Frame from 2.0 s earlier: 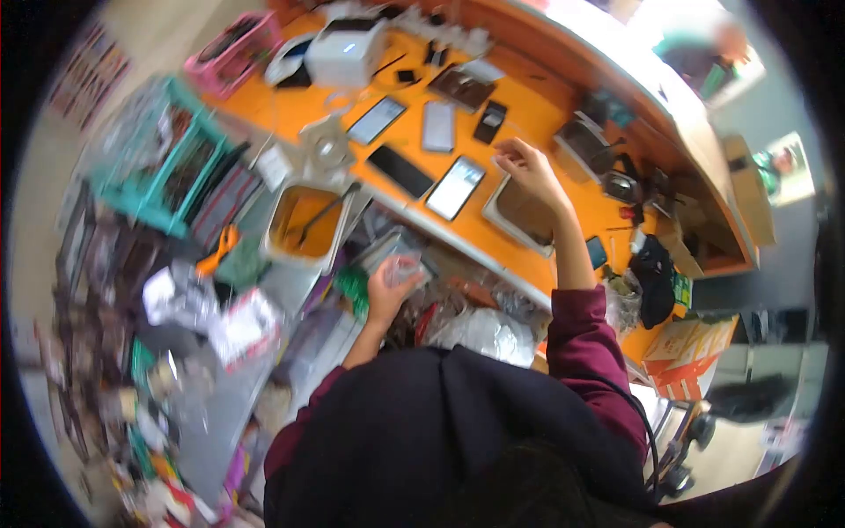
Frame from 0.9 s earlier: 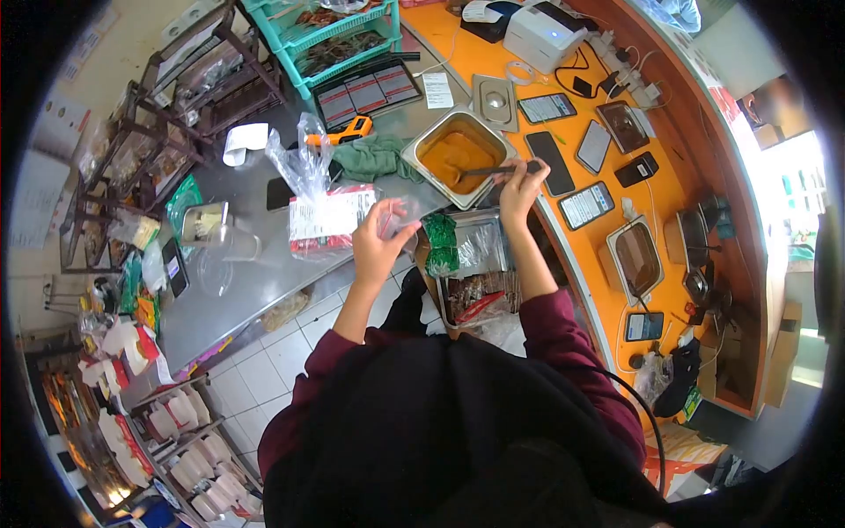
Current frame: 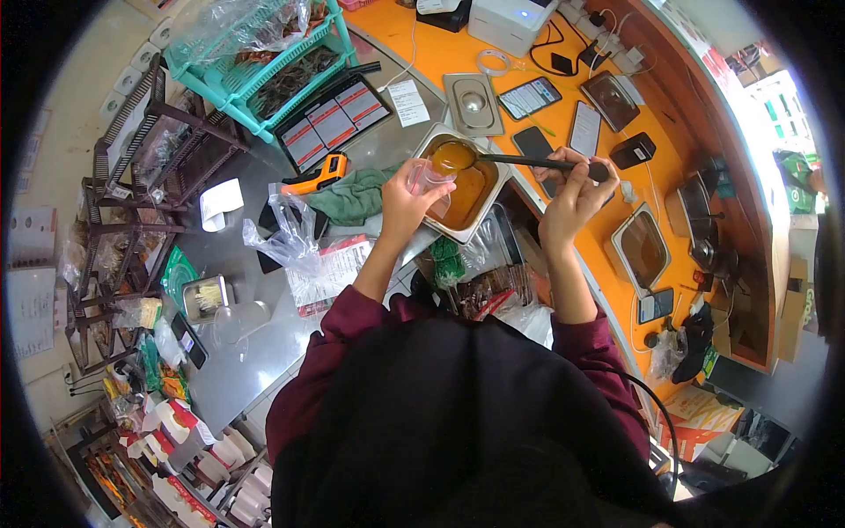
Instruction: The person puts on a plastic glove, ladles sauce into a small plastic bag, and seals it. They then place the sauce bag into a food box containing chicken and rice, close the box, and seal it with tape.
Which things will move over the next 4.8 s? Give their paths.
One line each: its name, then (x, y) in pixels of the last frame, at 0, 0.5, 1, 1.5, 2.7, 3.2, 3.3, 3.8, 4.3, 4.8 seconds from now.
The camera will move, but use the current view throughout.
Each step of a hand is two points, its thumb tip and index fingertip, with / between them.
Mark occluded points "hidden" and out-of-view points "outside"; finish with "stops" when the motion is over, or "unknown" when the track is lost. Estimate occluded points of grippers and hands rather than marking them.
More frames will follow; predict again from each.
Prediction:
black ladle: (512, 160) (484, 192) (484, 186) (459, 209) stops
small clear sauce bag: (430, 182) (440, 181) (435, 181) (442, 183) (196, 397) (169, 412) stops
small clear sauce bag: hidden hidden hidden hidden (242, 497) (209, 485) (207, 478) (216, 460) (225, 421) (351, 294)
left hand: (452, 185)/(433, 169) (459, 185)/(443, 170) (455, 182)/(430, 173) (452, 220)/(439, 204) (234, 503)/(231, 491) (209, 486)/(210, 486) (206, 477)/(206, 477) (218, 463)/(218, 460) (229, 419)/(224, 420) (379, 298)/(354, 267)
right hand: (585, 162)/(591, 159) (528, 235)/(554, 234) (521, 183)/(530, 170) (473, 204)/(479, 201) (180, 452)/(182, 450) (210, 486)/(208, 480) (208, 479)/(209, 475) (221, 463)/(224, 462) (235, 427)/(240, 428) (484, 238)/(493, 232)

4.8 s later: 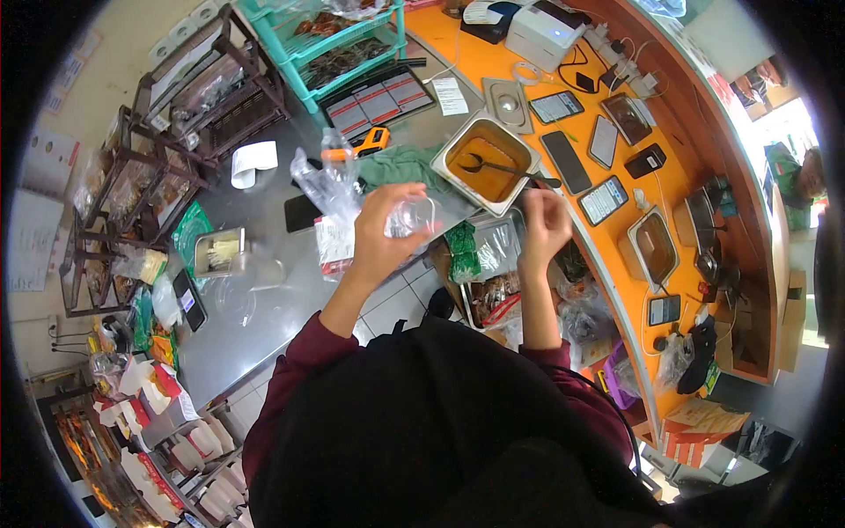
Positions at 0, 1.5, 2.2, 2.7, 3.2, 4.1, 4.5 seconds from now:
black ladle: (504, 169) (561, 138) (565, 146) (408, 270) hidden hidden hidden
small clear sauce bag: (412, 218) (470, 165) (468, 153) (326, 265) (226, 468) (139, 417) (134, 415)
left hand: (438, 226)/(421, 190) (496, 160)/(478, 141) (495, 158)/(476, 139) (304, 317)/(274, 309) (209, 521)/(205, 518) (120, 435)/(121, 433) (124, 397)/(116, 395)
right hand: (531, 194)/(536, 193) (623, 159)/(619, 155) (621, 167)/(618, 166) (303, 314)/(306, 308) (198, 510)/(197, 508) (111, 405)/(106, 401) (133, 376)/(134, 373)

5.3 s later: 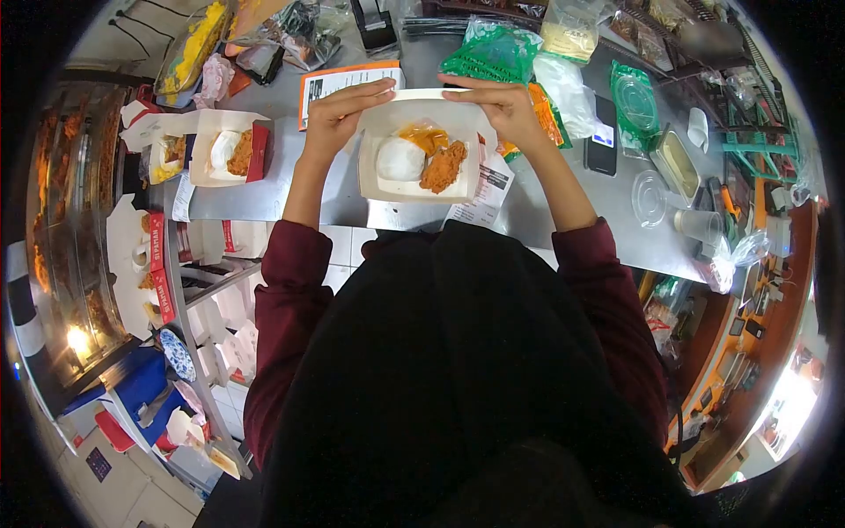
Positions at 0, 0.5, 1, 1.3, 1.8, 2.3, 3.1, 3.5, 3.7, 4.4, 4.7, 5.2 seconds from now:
red and white chicken-and-rice box: (421, 156) (414, 170) (423, 172) (413, 165) (418, 161) (408, 159) (411, 152) (410, 153) (411, 151) (408, 150) stops
white printed receipt: (483, 197) (483, 197) (483, 197) (483, 197) (483, 197) (483, 197) (483, 197) (483, 197) (417, 213) (408, 162) stops
left hand: (369, 106)/(384, 85) (367, 162)/(362, 139) (394, 210)/(400, 156) (390, 191)/(400, 145) (393, 188)/(385, 133) (376, 45)/(360, 32) (414, 192)/(392, 145) (416, 195)/(412, 153) (415, 191)/(414, 152) (389, 162)/(410, 135) (363, 68)/(349, 48) (376, 39)/(357, 22)
right hand: (467, 105)/(449, 81) (462, 167)/(471, 130) (439, 207)/(412, 163) (447, 184)/(404, 158) (404, 107)/(412, 103) (380, 36)/(385, 34) (424, 181)/(429, 156) (472, 189)/(505, 162) (446, 181)/(470, 173) (449, 166)/(468, 177) (399, 33)/(407, 26) (434, 46)/(441, 38)

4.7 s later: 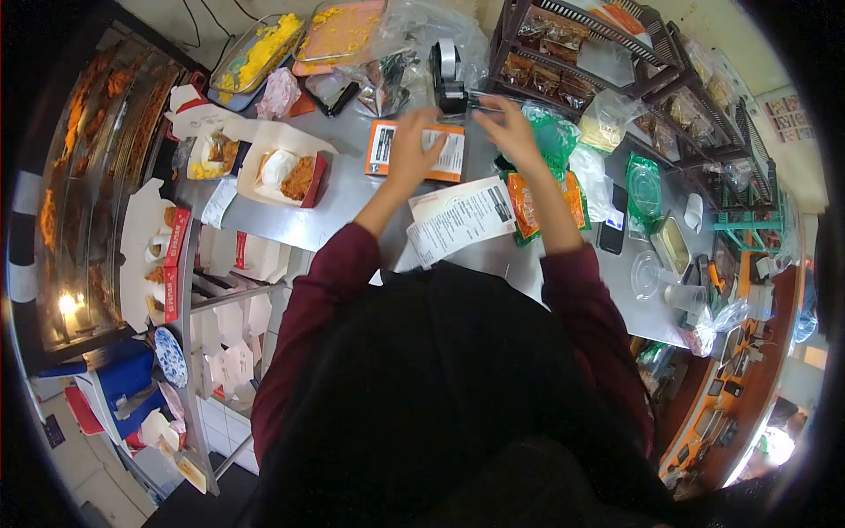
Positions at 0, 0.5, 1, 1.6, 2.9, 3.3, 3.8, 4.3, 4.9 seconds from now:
small clear sauce bag: (265, 160) (265, 160) (265, 160) (265, 160) (265, 160) (265, 160) (265, 160) (266, 166) (301, 208)
red and white chicken-and-rice box: (457, 211) (457, 211) (461, 214) (452, 233) (445, 243) (463, 255) (460, 246) (472, 241) (472, 241)
red and white chicken-and-rice box: (288, 173) (288, 173) (288, 173) (288, 173) (288, 173) (288, 173) (288, 173) (288, 173) (326, 198)
white printed receipt: (462, 222) (462, 222) (467, 221) (454, 239) (441, 249) (449, 253) (462, 247) (471, 242) (471, 242)
left hand: (446, 136)/(438, 114) (452, 108)/(439, 87) (474, 227)/(490, 199) (449, 113)/(437, 89) (428, 268)/(431, 230) (406, 257)/(427, 242) (430, 278)/(440, 260) (234, 153)/(211, 138) (238, 147)/(253, 144)
right hand: (479, 111)/(484, 105) (497, 126)/(504, 120) (498, 209)/(520, 220) (458, 82)/(459, 88) (469, 293)/(505, 282) (442, 287)/(456, 283) (510, 275)/(498, 246) (358, 187)/(365, 154) (315, 143)/(325, 136)

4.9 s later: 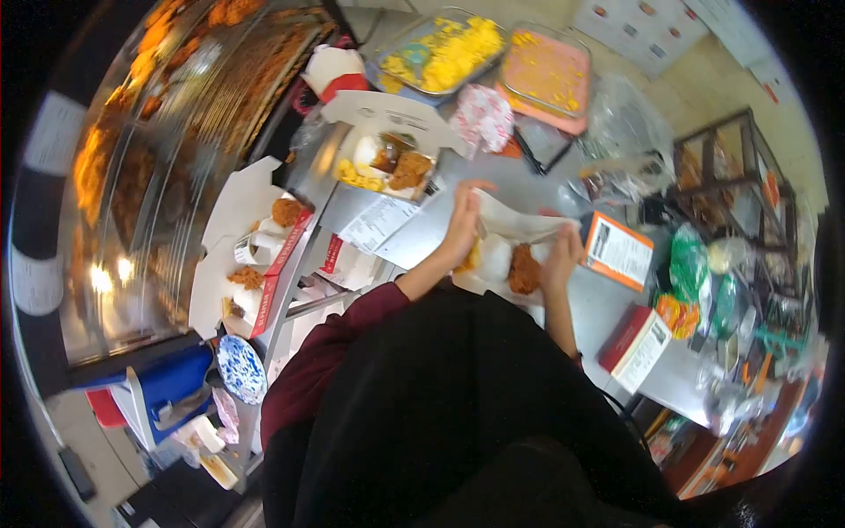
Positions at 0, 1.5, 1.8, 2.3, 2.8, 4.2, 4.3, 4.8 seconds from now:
left hand: (475, 191)/(487, 192) (484, 270)/(480, 232) (471, 237)/(463, 237) (476, 296)/(497, 260) (501, 312)/(519, 261) (516, 302)/(518, 256) (513, 305)/(514, 261) (517, 302)/(530, 256)
right hand: (561, 225)/(557, 212) (503, 306)/(505, 266) (504, 309)/(502, 269) (507, 305)/(496, 275) (585, 278)/(584, 266) (524, 313)/(519, 303) (522, 298)/(524, 284) (589, 328)/(626, 312)

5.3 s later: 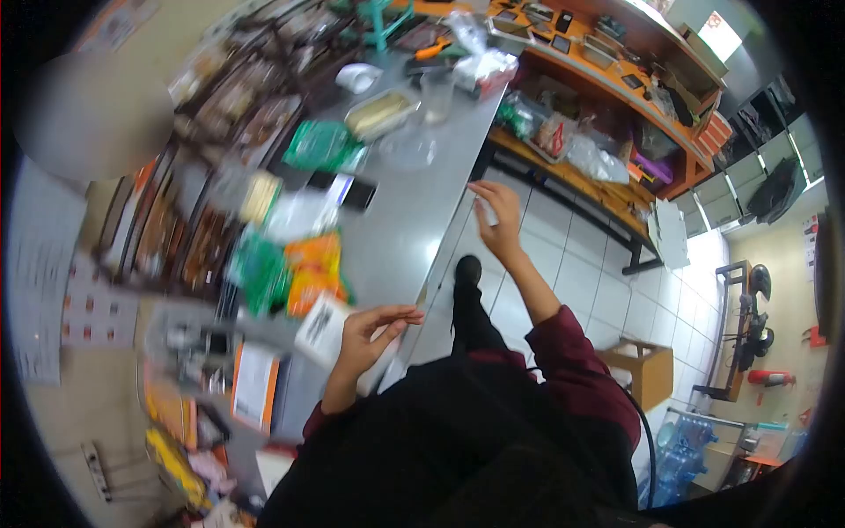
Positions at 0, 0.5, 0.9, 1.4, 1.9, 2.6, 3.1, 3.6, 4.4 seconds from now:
large clear plastic bag: hidden hidden hidden (605, 161) (615, 165) (625, 185) (630, 136) (563, 91) (575, 398)
left hand: (403, 327)/(412, 306) (486, 164)/(491, 154) (522, 198)/(526, 200) (526, 198)/(523, 203) (520, 196)/(517, 202) (602, 161)/(599, 148) (624, 132)/(621, 135) (560, 112)/(556, 116) (583, 398)/(579, 394)
right hand: (477, 202)/(475, 189) (481, 72)/(497, 58) (586, 160)/(585, 159) (610, 165)/(612, 168) (633, 176)/(631, 177) (633, 192)/(631, 190) (637, 140)/(638, 141) (572, 118)/(572, 119) (590, 389)/(584, 377)

